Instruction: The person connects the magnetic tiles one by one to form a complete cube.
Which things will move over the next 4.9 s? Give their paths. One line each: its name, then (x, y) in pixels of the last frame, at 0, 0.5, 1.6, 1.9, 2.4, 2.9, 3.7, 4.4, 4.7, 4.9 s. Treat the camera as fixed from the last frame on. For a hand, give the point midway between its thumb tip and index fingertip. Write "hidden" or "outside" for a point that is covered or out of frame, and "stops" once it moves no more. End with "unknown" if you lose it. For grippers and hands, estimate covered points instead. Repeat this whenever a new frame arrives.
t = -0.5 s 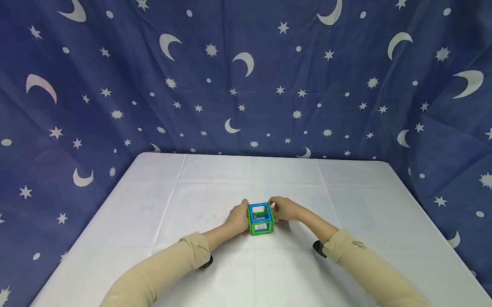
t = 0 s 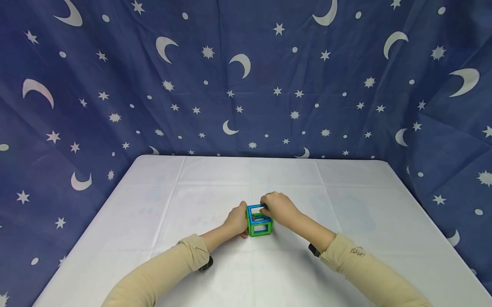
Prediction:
left hand: (249, 217) (249, 216) (247, 216) (246, 215) (247, 213) (250, 213) (252, 232) (253, 232) (249, 227) (247, 218)
right hand: (260, 210) (260, 210) (269, 214) (265, 214) (264, 214) (265, 214) (266, 232) (264, 229) (268, 225) (266, 216)

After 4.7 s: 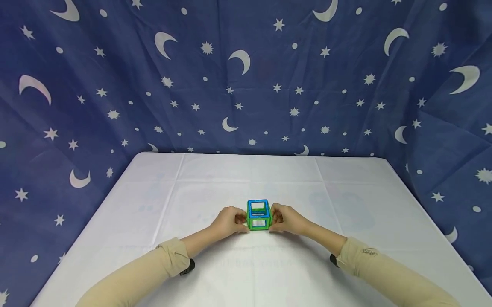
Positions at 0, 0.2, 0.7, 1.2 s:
left hand: (248, 225) (247, 216) stops
right hand: (268, 223) (265, 214) stops

